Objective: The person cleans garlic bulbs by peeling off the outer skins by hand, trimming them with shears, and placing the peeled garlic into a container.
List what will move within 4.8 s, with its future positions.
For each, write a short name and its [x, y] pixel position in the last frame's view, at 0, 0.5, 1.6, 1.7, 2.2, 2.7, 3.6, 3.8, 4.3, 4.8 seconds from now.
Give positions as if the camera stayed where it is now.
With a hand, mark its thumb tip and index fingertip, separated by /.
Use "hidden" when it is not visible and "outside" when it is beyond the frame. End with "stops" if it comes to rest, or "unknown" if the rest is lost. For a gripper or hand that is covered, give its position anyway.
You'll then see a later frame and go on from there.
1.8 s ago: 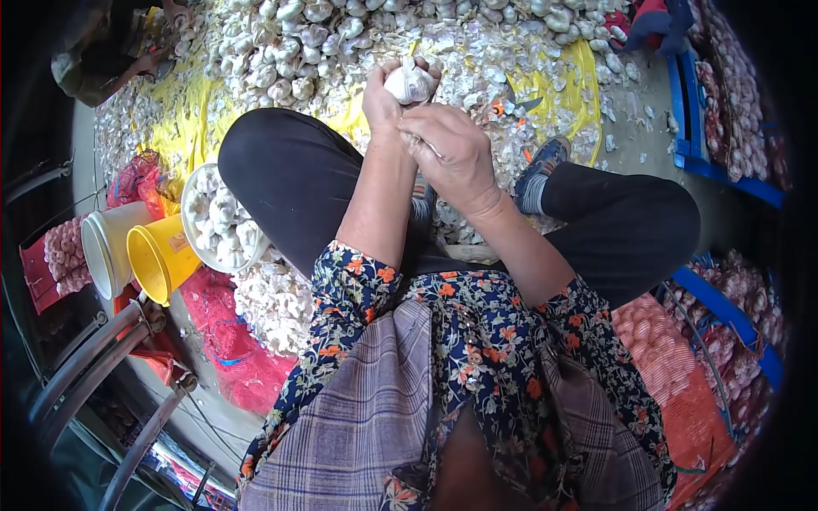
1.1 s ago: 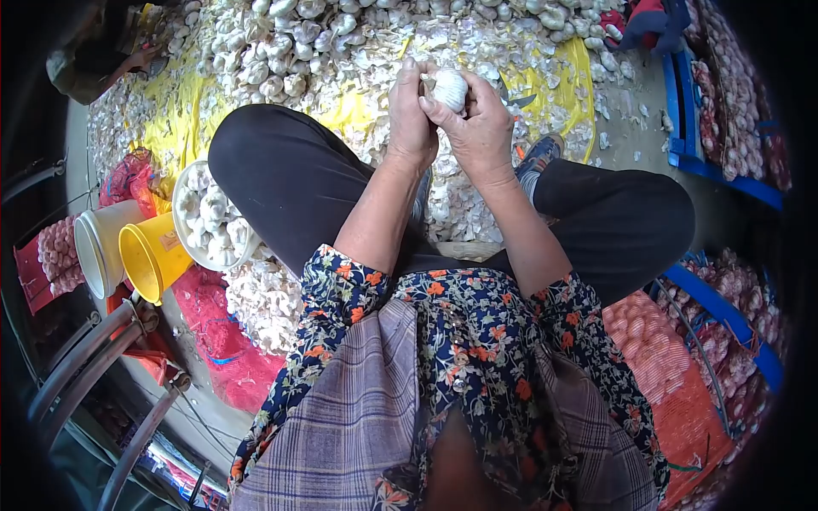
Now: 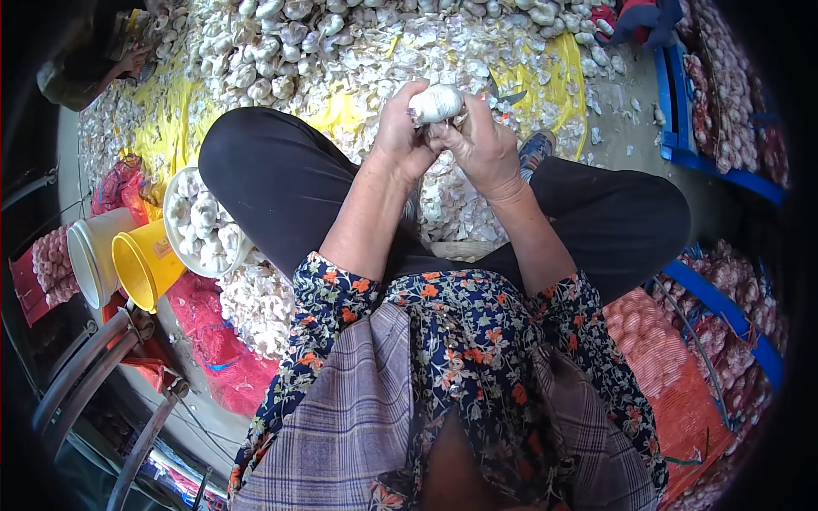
white garlic bulb: [437, 103] [463, 99] [446, 115] [439, 117] [443, 124] [457, 139] [431, 119] [434, 118] [442, 125] [447, 122]
left hand: [418, 78]/[441, 88] [433, 75]/[455, 90] [437, 90]/[445, 95] [427, 86]/[444, 94] [415, 86]/[440, 91] [437, 95]/[470, 114] [406, 95]/[436, 93] [407, 89]/[436, 92] [404, 79]/[438, 99] [464, 122]/[445, 109]
right hand: [434, 127]/[461, 106] [444, 101]/[464, 75] [435, 113]/[448, 86] [454, 99]/[444, 90] [443, 119]/[438, 95] [478, 108]/[464, 98] [433, 156]/[434, 144] [450, 145]/[464, 111] [470, 133]/[469, 122] [476, 116]/[455, 119]

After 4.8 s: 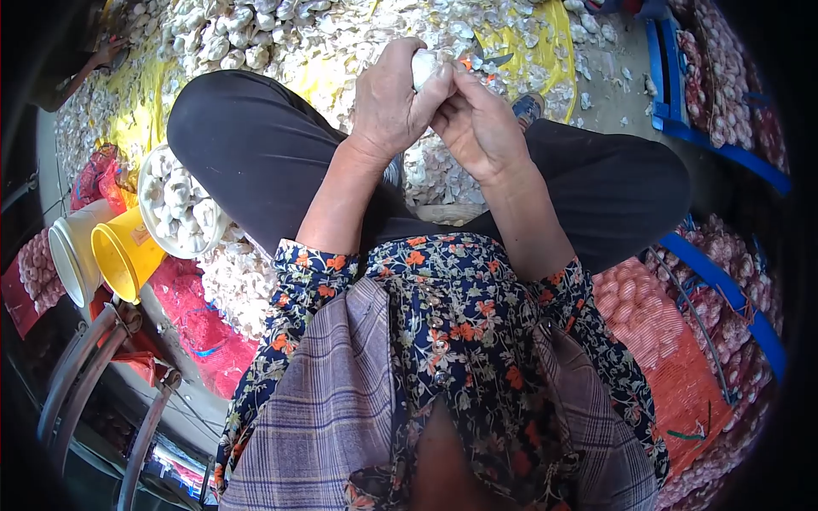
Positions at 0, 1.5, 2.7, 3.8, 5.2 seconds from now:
white garlic bulb: [429, 70] [428, 82] [445, 67] [124, 193] hidden
left hand: [448, 69]/[427, 58] [404, 45]/[422, 64] [411, 43]/[433, 57] [105, 196]/[115, 198] [373, 32]/[373, 31]
right hand: [462, 64]/[438, 69] [444, 56]/[446, 61] [417, 80]/[439, 48] [499, 45]/[488, 36] [490, 52]/[514, 57]

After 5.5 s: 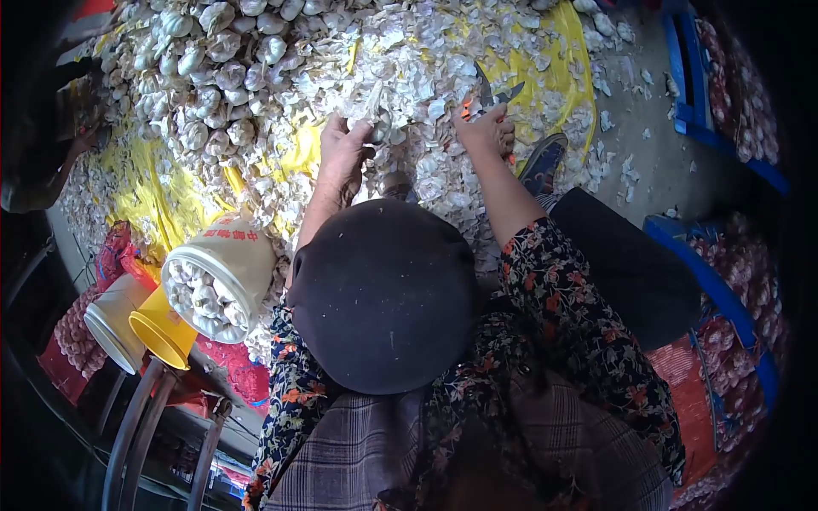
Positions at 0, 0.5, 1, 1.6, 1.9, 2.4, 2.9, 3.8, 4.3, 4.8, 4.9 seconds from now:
white garlic bulb: [363, 129] [369, 117] [361, 117] [361, 102] [326, 108] [183, 324] [475, 445] [462, 353] [432, 284] [455, 316] [465, 304]
orange-handled shears: [487, 107] [465, 122] [439, 126] [494, 72] stops
left hand: [370, 119]/[369, 109] [366, 111]/[369, 107] [373, 111]/[364, 101] [374, 118]/[358, 84] [344, 124]/[315, 85] [262, 367]/[100, 231] [494, 482]/[453, 411] [352, 405]/[464, 310] [328, 223]/[429, 225] [405, 354]/[441, 275] [439, 347]/[461, 275]
right hand: [456, 116]/[511, 106] [467, 144]/[481, 118] [429, 148]/[437, 132] [359, 111]/[360, 72] [359, 114]/[360, 99] [257, 355]/[200, 306] outside/[462, 368] [447, 370]/[492, 314] [479, 300]/[447, 243] [448, 318]/[463, 262] [462, 270]/[473, 245]

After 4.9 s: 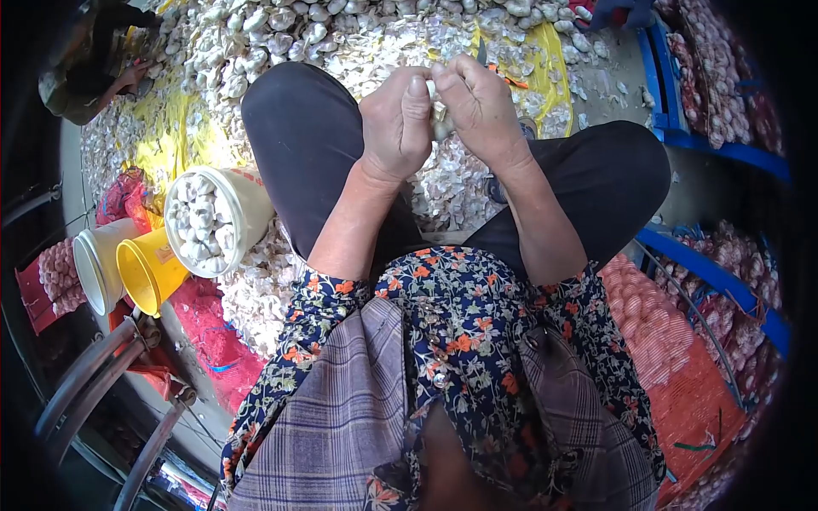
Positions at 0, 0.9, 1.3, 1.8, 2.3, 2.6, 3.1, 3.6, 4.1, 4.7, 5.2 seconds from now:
white garlic bulb: [438, 105] [431, 117] [437, 123] [438, 122] [464, 100] [474, 107] [465, 114] [460, 119] [464, 122] [466, 125] [453, 121]
left hand: [415, 73]/[434, 79] [400, 67]/[430, 90] [384, 60]/[447, 98] [402, 66]/[437, 98] [452, 82]/[466, 72] [474, 124]/[461, 82] [477, 124]/[468, 94] [461, 108]/[467, 96] [456, 107]/[460, 96] [445, 111]/[451, 107] [458, 142]/[467, 90]
right hand: [435, 72]/[446, 85] [449, 121]/[448, 95] [465, 114]/[461, 102] [460, 127]/[462, 114] [471, 106]/[465, 86] [498, 92]/[474, 116] [491, 89]/[462, 129] [486, 95]/[456, 133] [487, 96]/[455, 146] [488, 94]/[453, 144] [482, 98]/[456, 141]

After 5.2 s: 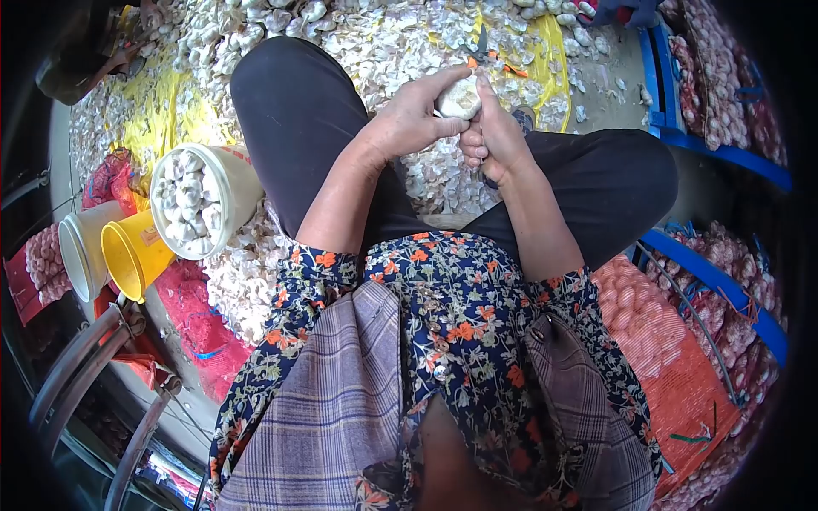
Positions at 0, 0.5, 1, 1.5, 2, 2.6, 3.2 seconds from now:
white garlic bulb: [459, 98] [463, 89] [485, 78] [464, 89] [455, 90] [277, 56] hidden
left hand: [463, 119]/[475, 67] [463, 114]/[457, 57] [499, 152]/[500, 146] [474, 119]/[466, 65] [461, 118]/[456, 65] [292, 50]/[273, 37] [155, 255]/[145, 249]
right hand: [489, 77]/[461, 118] [459, 95]/[466, 65] [520, 69]/[468, 68] [506, 69]/[461, 90] [481, 90]/[470, 84] [486, 89]/[473, 80] [486, 83]/[477, 79]

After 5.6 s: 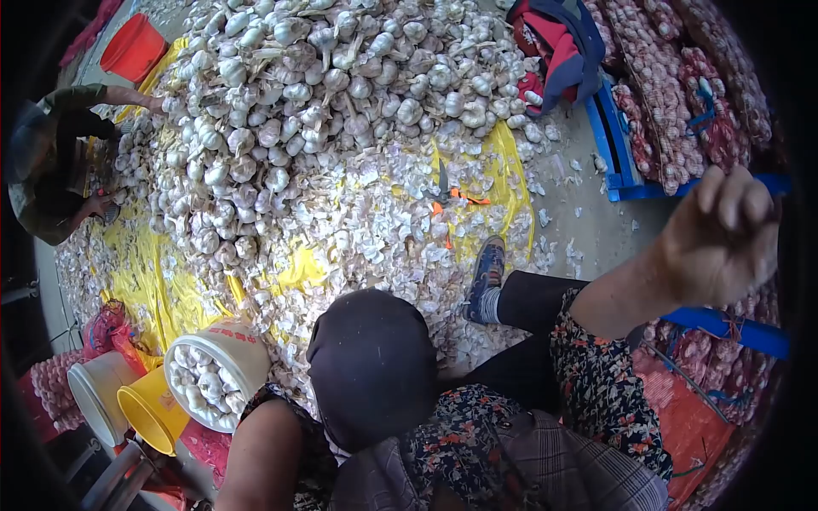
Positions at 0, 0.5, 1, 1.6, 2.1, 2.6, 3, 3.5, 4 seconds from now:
orange-handled shears: [445, 195] [445, 195] [445, 195] [445, 195] [443, 198] [434, 222] [384, 239] [388, 240] [422, 192]
white garlic bulb: [474, 115] [451, 109] [403, 181] [374, 230] [344, 223] [344, 224] [334, 232] [338, 232] hidden

